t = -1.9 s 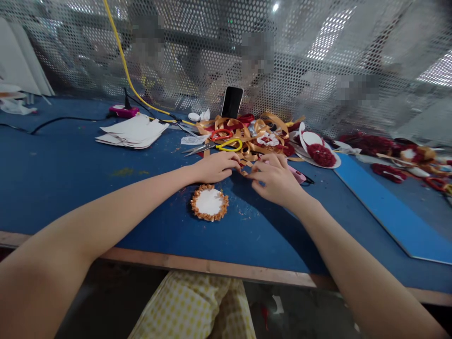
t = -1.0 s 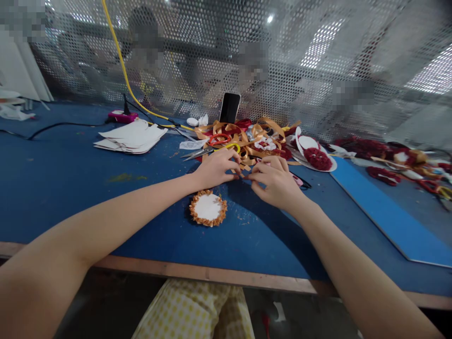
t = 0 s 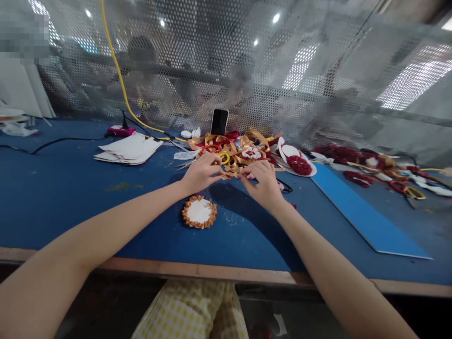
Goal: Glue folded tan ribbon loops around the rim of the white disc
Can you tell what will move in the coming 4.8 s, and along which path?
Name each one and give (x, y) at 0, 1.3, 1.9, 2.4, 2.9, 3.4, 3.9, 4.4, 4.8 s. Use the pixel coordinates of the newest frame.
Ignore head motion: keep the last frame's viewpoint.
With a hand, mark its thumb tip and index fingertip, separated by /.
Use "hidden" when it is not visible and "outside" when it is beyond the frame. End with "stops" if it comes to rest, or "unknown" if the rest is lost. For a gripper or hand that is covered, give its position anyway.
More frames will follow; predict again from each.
small folded tan ribbon piece: (232, 174) (226, 182) (225, 181) (225, 181) (225, 181) (227, 179) stops
left hand: (224, 175)/(222, 175) (221, 188)/(218, 189) (220, 186)/(217, 188) (222, 187)/(220, 187) (221, 187)/(220, 188) (223, 185)/(224, 178) (230, 189)/(228, 185) stops
right hand: (239, 175)/(241, 177) (229, 188)/(230, 188) (228, 186)/(227, 189) (227, 187)/(224, 182) (228, 186)/(224, 186) (232, 184)/(229, 186) (234, 187)/(232, 187) (231, 187)/(233, 186) (230, 187)/(229, 186)

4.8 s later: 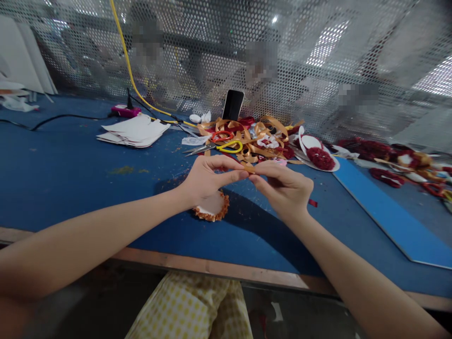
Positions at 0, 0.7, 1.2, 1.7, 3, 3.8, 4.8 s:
small folded tan ribbon piece: (249, 169) (251, 171) (246, 174) (245, 173) (241, 179) (242, 164) (244, 168)
left hand: (251, 177)/(243, 174) (250, 176)/(247, 175) (242, 177)/(243, 177) (237, 178)/(244, 177) (246, 184)/(238, 182) (242, 171)/(236, 172) (241, 175)/(236, 177)

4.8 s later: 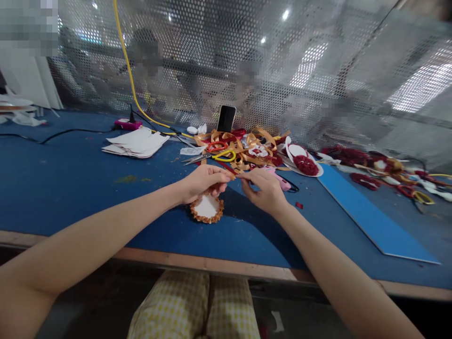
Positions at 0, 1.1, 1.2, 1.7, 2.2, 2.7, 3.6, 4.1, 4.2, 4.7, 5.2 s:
small folded tan ribbon piece: (236, 175) (232, 182) (233, 183) (234, 179) (234, 175) (234, 174) (210, 151) (215, 155) (219, 158) (222, 155) (222, 162)
red and yellow handled scissors: (208, 154) (208, 154) (208, 154) (208, 154) (208, 154) (208, 154) (215, 152) (236, 139) (246, 141) (249, 175) (246, 176)
left hand: (233, 182)/(229, 183) (238, 188)/(231, 194) (238, 187)/(231, 193) (236, 183)/(233, 185) (233, 175)/(228, 179) (234, 170)/(226, 177) (213, 152)/(206, 160) (218, 157)/(215, 159) (221, 157)/(216, 161) (224, 156)/(221, 157) (228, 166)/(222, 163)
right hand: (244, 181)/(235, 179) (234, 191)/(233, 186) (235, 190)/(234, 187) (234, 187)/(234, 181) (244, 177)/(238, 177) (245, 175)/(240, 179) (218, 157)/(211, 153) (243, 147)/(244, 138) (247, 152)/(254, 146) (234, 193)/(252, 170) (232, 191)/(250, 174)

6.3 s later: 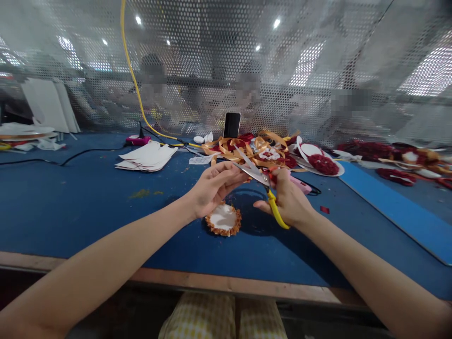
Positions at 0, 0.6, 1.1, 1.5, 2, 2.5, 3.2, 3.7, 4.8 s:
small folded tan ribbon piece: (239, 168) (231, 170) (231, 169) (233, 172) (239, 171) (225, 163) hidden hidden hidden
red and yellow handled scissors: (267, 183) (266, 179) (265, 179) (264, 180) (259, 168) (225, 164) (213, 168) stops
left hand: (242, 168)/(237, 171) (239, 171)/(234, 171) (237, 168)/(238, 171) (238, 169)/(240, 170) (243, 168)/(239, 176) (228, 165)/(227, 169) (220, 190)/(218, 185) (226, 194)/(223, 190) (224, 195)/(224, 192)
right hand: (250, 200)/(267, 179) (251, 194)/(274, 175) (253, 192)/(275, 176) (249, 195)/(275, 180) (259, 177)/(271, 171) (229, 162)/(227, 162) (281, 174)/(281, 174) (253, 211)/(240, 221) (253, 212)/(244, 225)

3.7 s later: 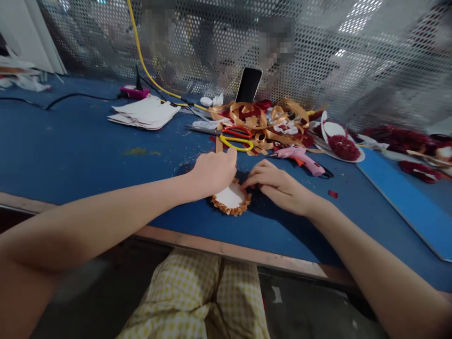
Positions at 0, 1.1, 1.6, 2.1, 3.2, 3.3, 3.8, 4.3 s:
small folded tan ribbon piece: hidden hidden hidden (247, 170) (232, 199) stops
light pink glue gun: (299, 157) (299, 157) (299, 157) (305, 140) (269, 163) stops
left hand: (230, 164)/(228, 160) (229, 165)/(229, 162) (230, 164)/(230, 160) (243, 170)/(241, 169) (226, 202)/(228, 200) (226, 201)/(228, 200) (226, 195)/(231, 192) (226, 202)/(229, 201)
right hand: (259, 185)/(243, 193) (259, 185)/(246, 197) (297, 153)/(304, 150) (299, 153)/(308, 145) (272, 171)/(277, 165) (272, 171)/(278, 166) (275, 170)/(281, 168) (276, 166)/(282, 166)

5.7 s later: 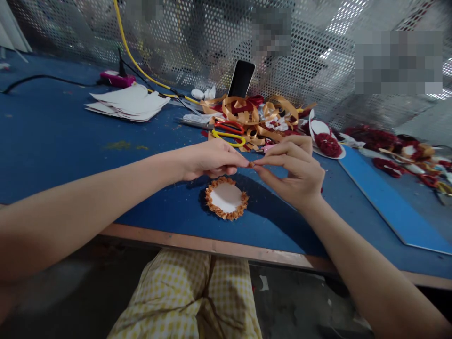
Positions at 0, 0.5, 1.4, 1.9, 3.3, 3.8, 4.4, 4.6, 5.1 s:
white disc with tan ribbon rim: (227, 198) (227, 198) (229, 199) (228, 199) (240, 177) (236, 178) (234, 176) (232, 178) (227, 192)
small folded tan ribbon piece: (251, 165) (250, 171) (244, 190) (243, 192) hidden hidden hidden hidden hidden
left hand: (250, 170)/(243, 172) (248, 175)/(241, 176) (229, 198)/(235, 176) (228, 198)/(232, 183) (261, 177)/(251, 171) (258, 179)/(249, 174) (251, 178)/(247, 170) (249, 177)/(242, 173) (240, 179)/(251, 174)
right hand: (253, 164)/(252, 164) (252, 169)/(251, 174) (245, 192)/(245, 194) (247, 192)/(245, 195) (321, 122)/(315, 160) (289, 143)/(264, 147) (316, 136)/(306, 149) (325, 129)/(316, 140) (294, 139)/(289, 145)

